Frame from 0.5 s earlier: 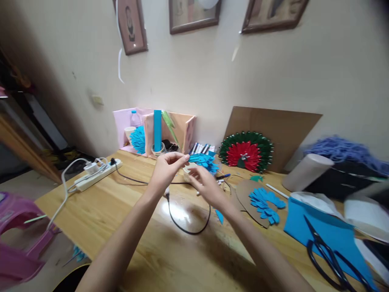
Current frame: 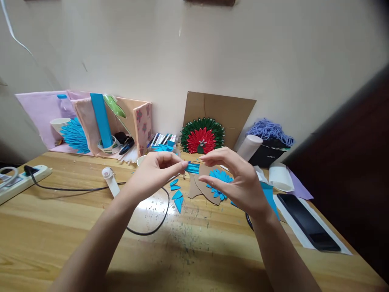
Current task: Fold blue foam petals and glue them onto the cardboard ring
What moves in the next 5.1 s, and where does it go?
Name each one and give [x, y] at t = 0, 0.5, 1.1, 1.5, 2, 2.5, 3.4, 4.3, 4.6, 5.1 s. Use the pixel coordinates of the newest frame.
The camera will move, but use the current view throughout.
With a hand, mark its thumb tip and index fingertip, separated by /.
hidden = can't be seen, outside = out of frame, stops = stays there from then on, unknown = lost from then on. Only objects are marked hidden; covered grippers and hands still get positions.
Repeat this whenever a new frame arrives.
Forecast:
small blue foam petal: [193, 168] [191, 169] [192, 169] [192, 169] [192, 169] [192, 169] [191, 166] [183, 160] hidden hidden
left hand: [190, 163]/[186, 171] [189, 165]/[187, 172] [189, 163]/[189, 172] [190, 163]/[188, 175] [189, 166]/[190, 171] [190, 164]/[191, 169] [188, 162]/[186, 171] [179, 156]/[179, 163] [176, 172]/[173, 177] [173, 175]/[173, 175]
right hand: [200, 178]/[200, 160] [199, 175]/[197, 168] [200, 175]/[197, 169] [203, 174]/[197, 172] [202, 174]/[197, 172] [202, 173]/[198, 173] [201, 170]/[200, 171] [215, 158]/[214, 157] [250, 143]/[255, 139] [233, 153]/[243, 144]

